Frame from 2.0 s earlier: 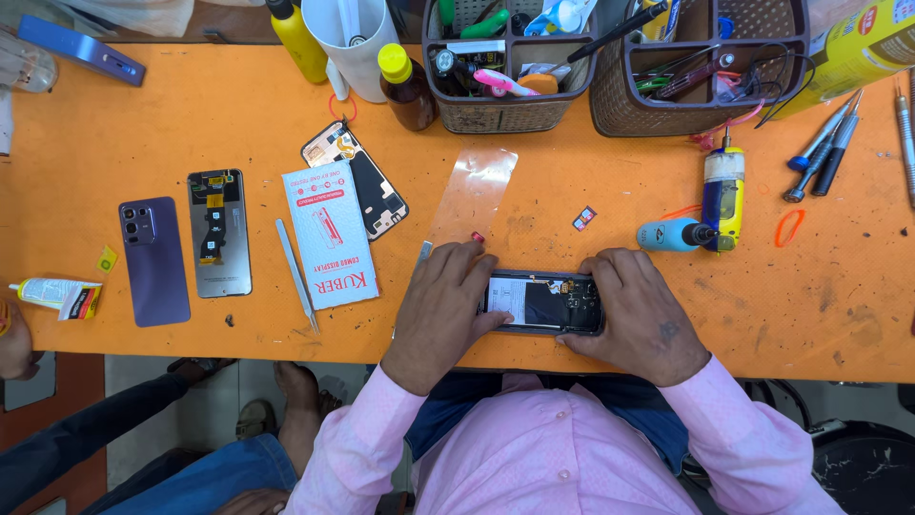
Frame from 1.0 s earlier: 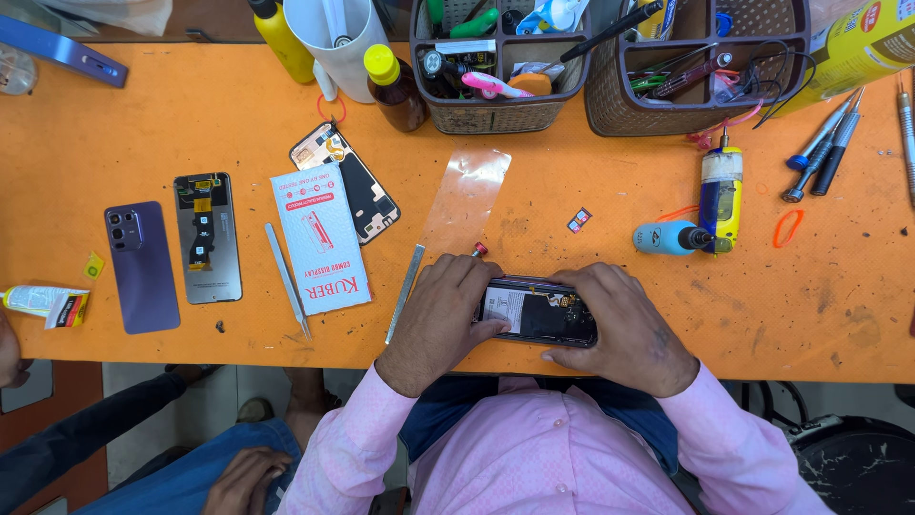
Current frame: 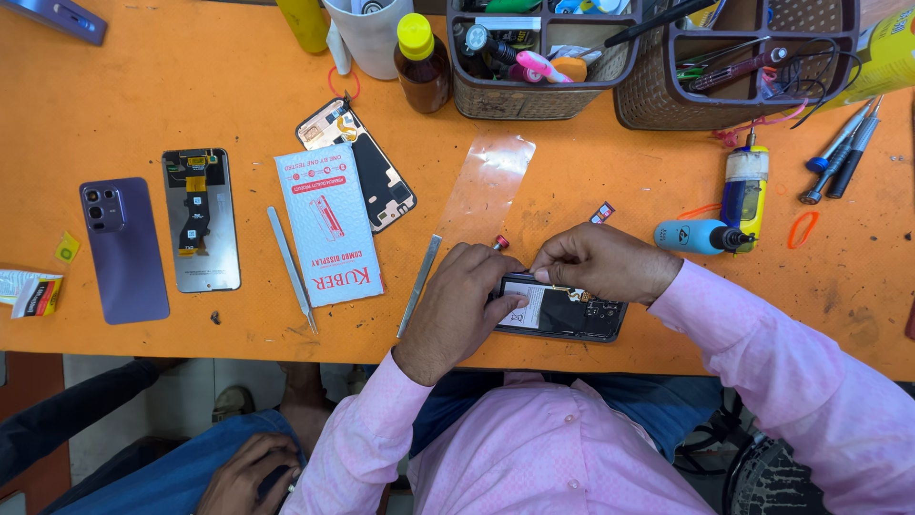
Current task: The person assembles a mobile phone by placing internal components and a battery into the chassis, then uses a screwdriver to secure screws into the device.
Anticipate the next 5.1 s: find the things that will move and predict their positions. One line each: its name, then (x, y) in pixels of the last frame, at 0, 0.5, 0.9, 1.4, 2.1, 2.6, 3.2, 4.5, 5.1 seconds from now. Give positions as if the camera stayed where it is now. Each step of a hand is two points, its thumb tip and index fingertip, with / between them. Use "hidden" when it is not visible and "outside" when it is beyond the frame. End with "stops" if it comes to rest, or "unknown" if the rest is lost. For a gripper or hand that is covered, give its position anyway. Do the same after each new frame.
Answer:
smartphone with open back: (555, 308) (551, 306) (548, 302) (554, 299) (559, 300) (557, 302) (550, 302) (599, 333) (613, 363)
left hand: (519, 304)/(515, 271) (517, 303)/(511, 273) (516, 299)/(509, 264) (520, 298)/(509, 260) (499, 279)/(488, 243) (524, 319)/(529, 259) (521, 328)/(523, 262) (560, 367)/(571, 358) (586, 411)/(584, 423)
right hand: (541, 280)/(538, 282) (546, 273)/(533, 278) (583, 347)/(584, 261) (602, 343)/(620, 263) (600, 344)/(624, 264) (559, 345)/(573, 263) (584, 346)/(593, 233) (636, 385)/(694, 306) (620, 434)/(595, 298)

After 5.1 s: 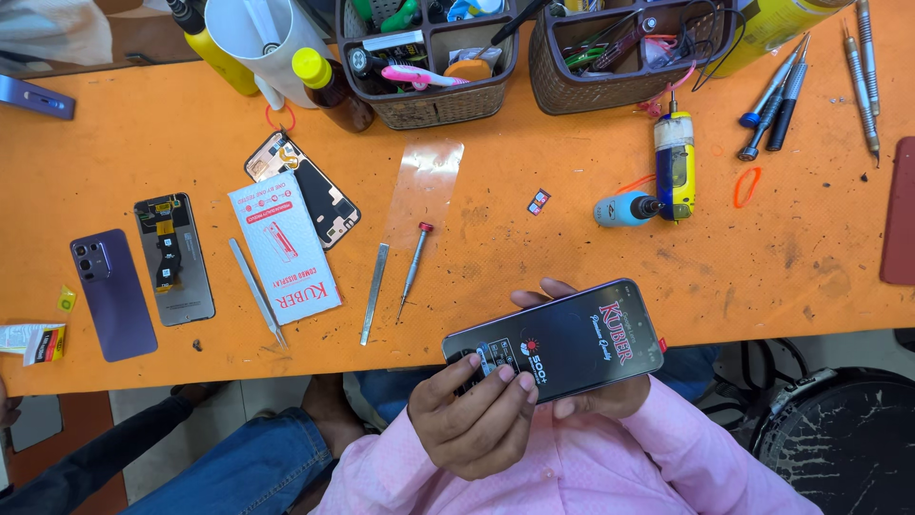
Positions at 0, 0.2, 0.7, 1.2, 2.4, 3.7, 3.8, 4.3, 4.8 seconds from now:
smartphone with open back: (555, 345) (561, 329) (544, 276) (543, 289) (527, 295) (521, 288) (525, 287) (532, 280) (535, 276)
left hand: (520, 392)/(520, 405) (549, 394)/(545, 399) (555, 456)/(516, 391) (555, 447)/(521, 339) (549, 458)/(513, 342) (504, 274)/(474, 217) (506, 272)/(477, 217) (534, 265)/(490, 221) (541, 267)/(494, 226)
right hand: (567, 414)/(547, 284) (595, 383)/(531, 273) (609, 258)/(495, 238) (607, 271)/(490, 257) (594, 280)/(487, 266) (538, 299)/(516, 262) (546, 295)/(518, 265) (558, 295)/(546, 280) (572, 289)/(577, 278)

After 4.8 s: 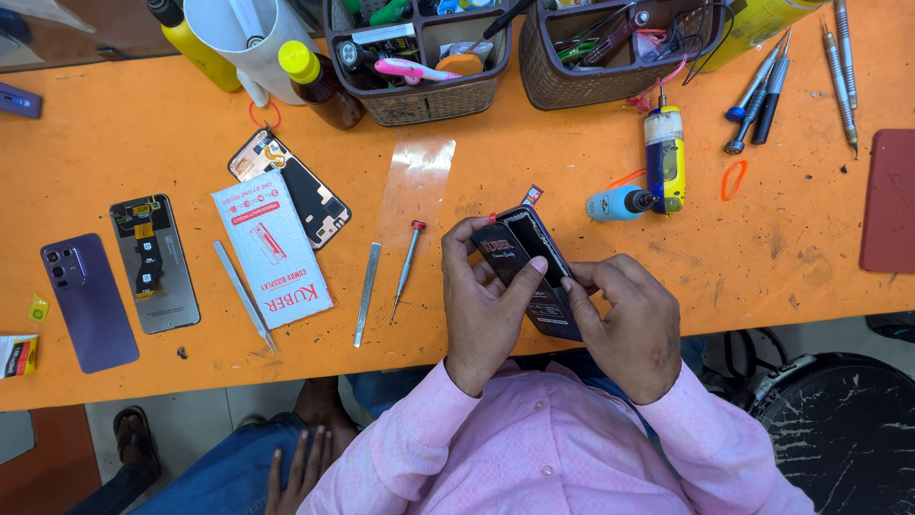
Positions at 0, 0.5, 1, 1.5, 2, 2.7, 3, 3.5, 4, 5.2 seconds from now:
smartphone with open back: (533, 275) (528, 274) (531, 275) (552, 297) (554, 309) (560, 310) (556, 322) (543, 309) (554, 303) (539, 322)
left hand: (540, 265)/(490, 224) (539, 261)/(485, 223) (542, 255)/(488, 207) (517, 307)/(495, 228) (525, 300)/(499, 224) (530, 315)/(499, 227) (513, 324)/(498, 241) (562, 450)/(559, 337) outside/(538, 406) (519, 341)/(516, 326)
right hand: (570, 287)/(575, 275) (571, 283)/(565, 270) (550, 315)/(548, 275) (587, 309)/(552, 283) (575, 316)/(548, 291) (584, 309)/(553, 276) (640, 320)/(538, 291) (637, 292)/(535, 283) (621, 293)/(527, 278) (576, 310)/(535, 283)

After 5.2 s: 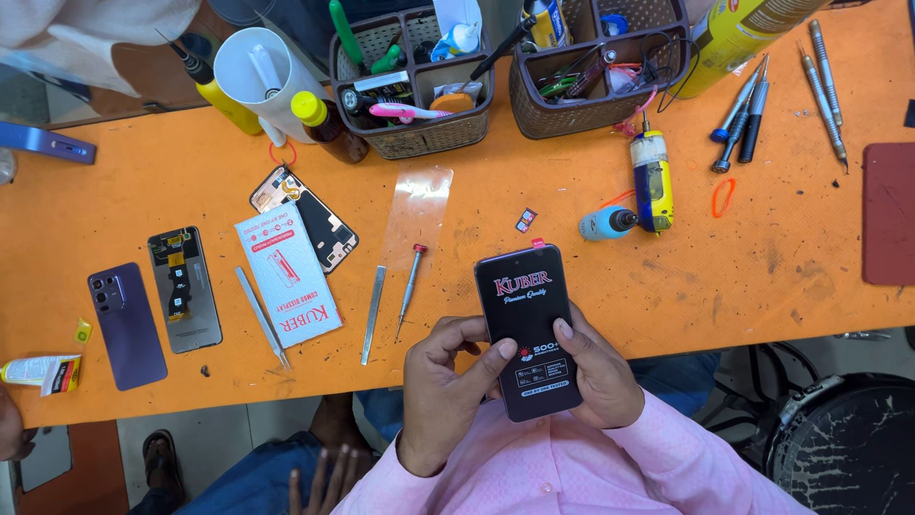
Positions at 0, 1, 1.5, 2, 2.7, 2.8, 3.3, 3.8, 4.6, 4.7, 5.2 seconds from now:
smartphone with open back: (529, 332) (494, 288) (503, 298) stops
red-capped precision screwdriver: (409, 289) (409, 289) (409, 289) (409, 289) (409, 289) (407, 269) (387, 282) (403, 276) (426, 281) stops
left hand: (508, 348)/(506, 335) (488, 325)/(494, 301) (515, 318)/(510, 315) (508, 333)/(509, 303) (413, 292)/(396, 259) (411, 289)/(400, 249) (405, 290)/(368, 269) (428, 286)/(366, 265) (439, 292)/(415, 274) (441, 292)/(412, 276) (440, 284)/(405, 272)
right hand: (564, 320)/(528, 297) (617, 279)/(584, 265) (588, 299)/(581, 257) (581, 317)/(588, 259) (529, 336)/(527, 305) (503, 345)/(499, 310) (483, 353)/(475, 300) (486, 350)/(474, 300) stops

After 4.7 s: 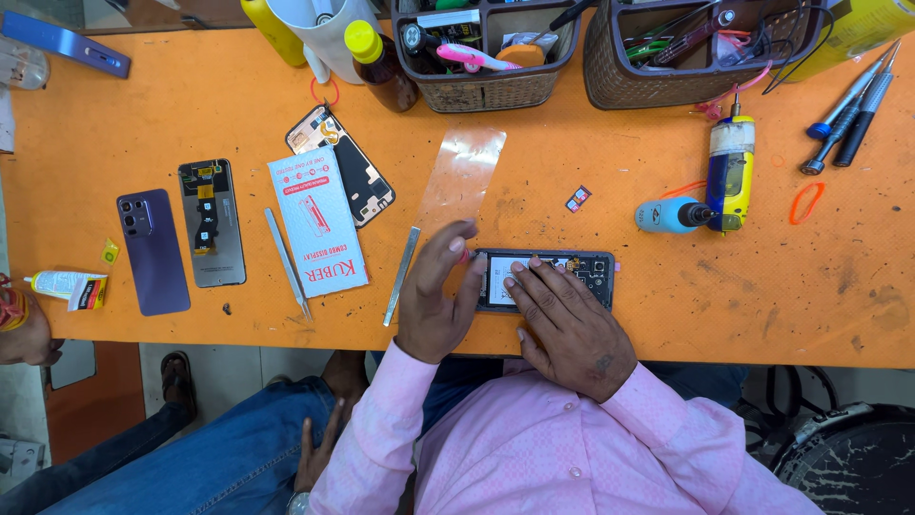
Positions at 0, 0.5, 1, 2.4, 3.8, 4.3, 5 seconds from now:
red-capped precision screwdriver: (466, 255) (465, 252) (461, 252) (446, 245) (446, 232) (428, 264) (433, 265)
left hand: (478, 267)/(454, 248) (478, 258)/(446, 243) (471, 252)/(444, 239) (460, 255)/(412, 232) (476, 248)/(408, 208) (456, 274)/(386, 247) (460, 274)/(392, 248)

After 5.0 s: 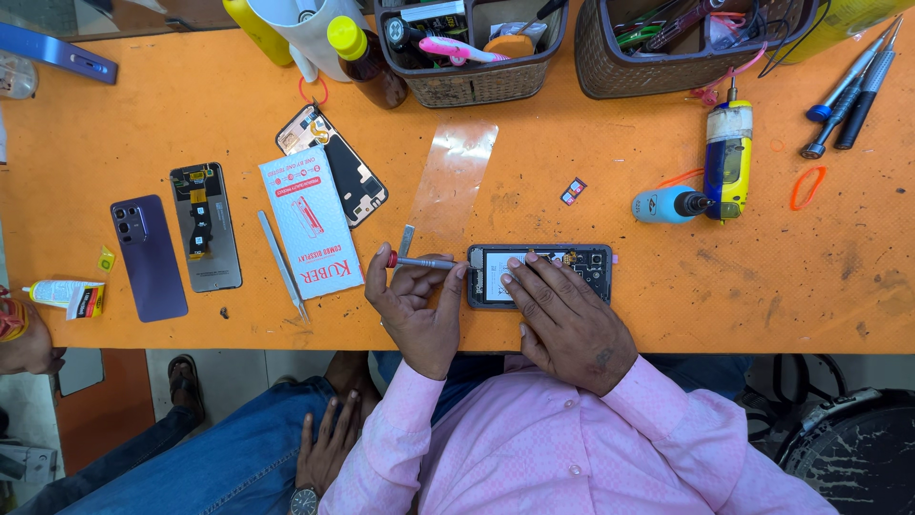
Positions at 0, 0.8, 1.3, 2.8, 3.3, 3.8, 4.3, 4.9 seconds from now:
red-capped precision screwdriver: (430, 263) (440, 276) (447, 279) (468, 275) (465, 272) (469, 274) (475, 282) (483, 202)
left hand: (459, 271)/(389, 247) (462, 279)/(405, 270) (466, 283)/(423, 276) (475, 284)/(459, 272) (489, 280)/(452, 268) (472, 277)/(452, 265) (479, 282)/(469, 276) (509, 221)/(447, 171)

